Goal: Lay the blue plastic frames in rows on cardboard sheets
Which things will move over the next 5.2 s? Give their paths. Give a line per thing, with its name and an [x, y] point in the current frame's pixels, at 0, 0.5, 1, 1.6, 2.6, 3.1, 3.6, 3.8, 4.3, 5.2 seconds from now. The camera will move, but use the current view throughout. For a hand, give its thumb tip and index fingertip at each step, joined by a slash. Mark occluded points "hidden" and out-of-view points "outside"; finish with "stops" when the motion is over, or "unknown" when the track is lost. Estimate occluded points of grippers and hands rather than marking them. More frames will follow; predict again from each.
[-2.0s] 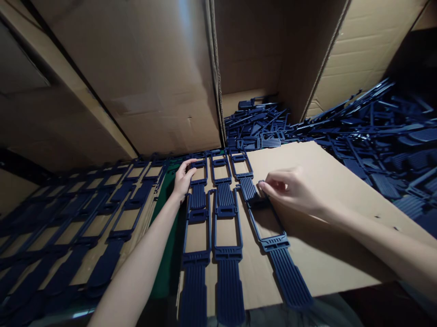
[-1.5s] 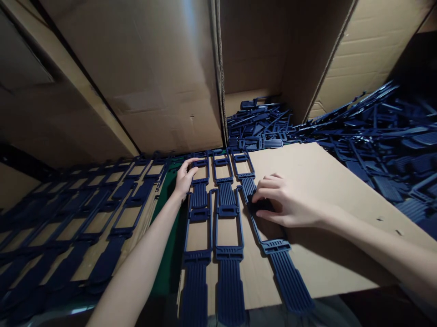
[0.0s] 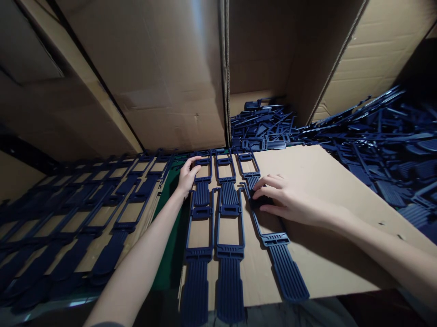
blue plastic frame with ribbed paddle: [230, 250] [231, 250] [240, 247] stops
blue plastic frame with ribbed paddle: [265, 144] [265, 144] [265, 144] [265, 144] [265, 144] [265, 144] [265, 144] [260, 142] [264, 139] [284, 172]
right hand: [261, 208]/[254, 200] [256, 248]/[239, 235] [257, 236]/[246, 229] [250, 230]/[238, 220] unknown

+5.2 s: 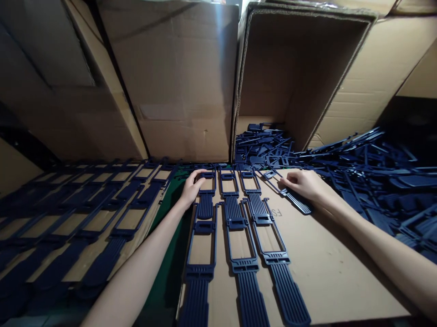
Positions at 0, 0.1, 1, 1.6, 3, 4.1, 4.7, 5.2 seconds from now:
blue plastic frame with ribbed paddle: [285, 192] [283, 191] [278, 190] [278, 190] [278, 190] [273, 191] stops
blue plastic frame with ribbed paddle: hidden hidden hidden [309, 170] [352, 206] [328, 222] [322, 225] [322, 226]
right hand: [281, 180]/[287, 187] [282, 179]/[288, 188] [282, 174]/[292, 186] [292, 169]/[288, 168] [296, 172]/[292, 172] [280, 183]/[280, 179] [274, 192]/[259, 190] [273, 194]/[259, 192]

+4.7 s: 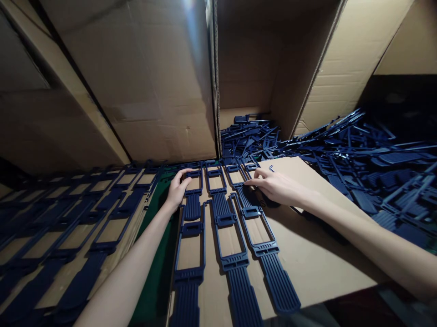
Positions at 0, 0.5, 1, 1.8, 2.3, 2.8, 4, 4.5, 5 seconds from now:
blue plastic frame with ribbed paddle: [309, 213] [308, 215] [319, 192] [318, 197] [304, 211] [307, 243] [298, 244] stops
right hand: [261, 185]/[247, 185] [260, 188]/[247, 187] [296, 145]/[290, 131] [303, 175]/[298, 170] [284, 186]/[277, 181] [281, 218]/[276, 209] [278, 218]/[275, 207] [270, 152]/[265, 153] [265, 145]/[263, 145]

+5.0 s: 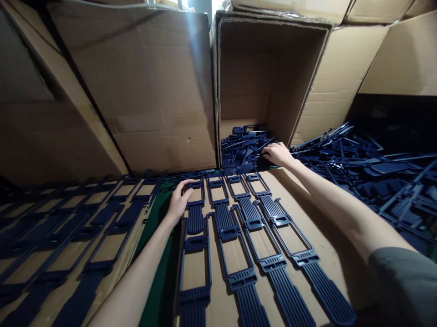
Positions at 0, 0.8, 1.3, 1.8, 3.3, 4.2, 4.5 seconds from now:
blue plastic frame with ribbed paddle: [268, 158] [344, 153] [327, 175] [302, 197] [282, 190] stops
right hand: [264, 155]/[263, 155] [321, 145]/[307, 140] [306, 159]/[298, 161] [293, 177]/[281, 172] [281, 181]/[274, 176] [270, 160]/[265, 156] [273, 158]/[268, 156]

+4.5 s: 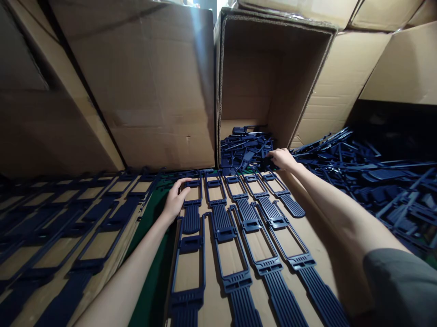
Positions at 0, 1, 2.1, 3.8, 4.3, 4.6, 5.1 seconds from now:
blue plastic frame with ribbed paddle: [270, 158] [272, 154] [349, 210] [380, 247] [357, 248] [357, 247] [334, 251]
right hand: [272, 160]/[267, 158] [270, 153]/[274, 151] [368, 213]/[377, 221] [409, 266]/[410, 261] [390, 269]/[378, 260] [388, 269]/[373, 255] [357, 268]/[345, 257]

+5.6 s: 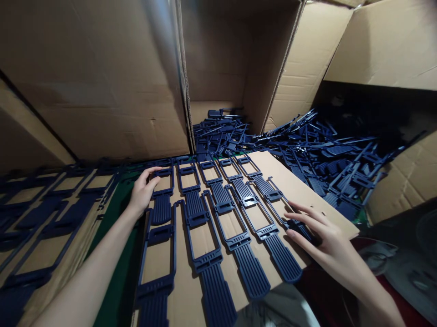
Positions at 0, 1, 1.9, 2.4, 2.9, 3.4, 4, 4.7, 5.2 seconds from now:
blue plastic frame with ribbed paddle: hidden hidden hidden hidden [237, 139] [272, 110] [274, 168] [267, 170] [268, 171]
right hand: [293, 233]/[285, 219] [302, 188]/[299, 181] [297, 187]/[296, 188] [249, 146]/[246, 147] [240, 141]/[235, 139] [274, 123]/[264, 128] [269, 159]/[262, 165] [262, 163]/[264, 165] [260, 167]/[260, 167]

